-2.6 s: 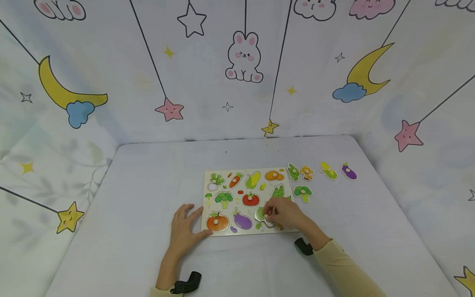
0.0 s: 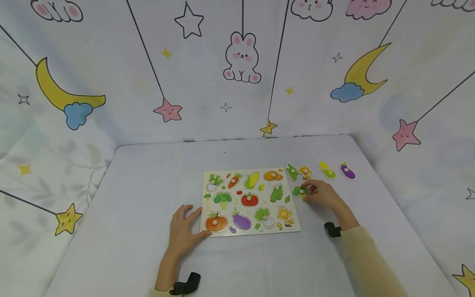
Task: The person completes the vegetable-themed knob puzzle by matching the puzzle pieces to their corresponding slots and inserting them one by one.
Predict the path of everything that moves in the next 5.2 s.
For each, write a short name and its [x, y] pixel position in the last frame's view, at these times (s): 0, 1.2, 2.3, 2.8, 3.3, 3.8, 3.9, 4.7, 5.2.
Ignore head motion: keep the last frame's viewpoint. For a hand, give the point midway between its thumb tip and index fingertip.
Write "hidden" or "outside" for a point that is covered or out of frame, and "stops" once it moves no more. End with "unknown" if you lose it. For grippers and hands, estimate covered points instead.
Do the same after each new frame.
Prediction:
green broccoli puzzle piece: [301, 192] [301, 187] [221, 198] stops
right hand: [304, 194] [304, 188] [224, 197] [222, 200] [223, 201] [226, 201] [233, 200] [350, 167] [350, 170]

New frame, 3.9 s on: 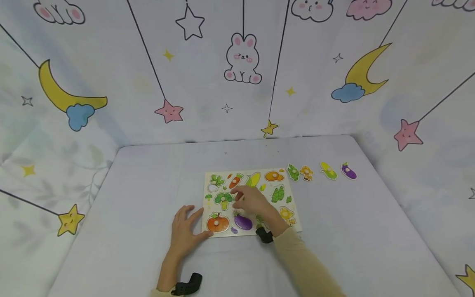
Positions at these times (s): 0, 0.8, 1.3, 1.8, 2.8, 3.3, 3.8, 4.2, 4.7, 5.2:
purple eggplant puzzle piece: [349, 172] [349, 172] [348, 170] [348, 170] [301, 187] [251, 213] [241, 219] stops
right hand: [234, 201] [351, 167] [351, 170] [350, 172] [305, 188] [254, 217] [241, 222] stops

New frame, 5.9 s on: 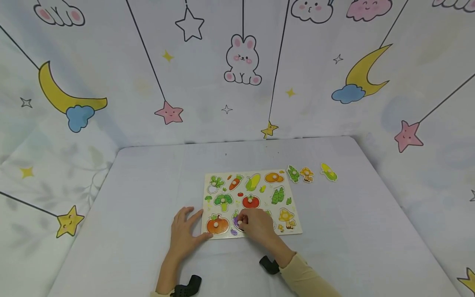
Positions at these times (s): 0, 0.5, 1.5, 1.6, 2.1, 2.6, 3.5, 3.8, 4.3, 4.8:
yellow corn puzzle piece: [329, 172] [329, 172] [329, 172] [328, 171] [328, 171] [305, 168] [251, 184] stops
right hand: [241, 225] [258, 211] [332, 171] [331, 171] [331, 171] [310, 168] [254, 182] [254, 183] [254, 183] [257, 180]

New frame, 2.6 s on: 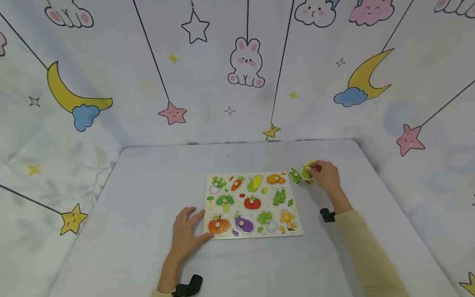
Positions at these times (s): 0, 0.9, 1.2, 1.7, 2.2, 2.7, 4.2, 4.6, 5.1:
yellow corn puzzle piece: [307, 170] [253, 184] stops
orange mushroom puzzle piece: [309, 180] [309, 180] [309, 180] [309, 180] [309, 180] [309, 180] [310, 176] [303, 190] [289, 218]
right hand: [311, 170] [256, 183] [256, 184] [256, 184] [259, 181] [303, 167] [313, 176] [304, 190] [292, 218]

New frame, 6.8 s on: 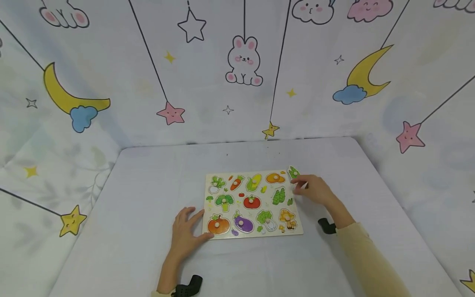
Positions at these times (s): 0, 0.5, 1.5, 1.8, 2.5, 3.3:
green pea pod puzzle piece: [294, 173] [294, 174] [295, 176] [297, 177] [278, 197] [278, 197]
right hand: [295, 189] [298, 173] [298, 175] [299, 178] [281, 199] [281, 198]

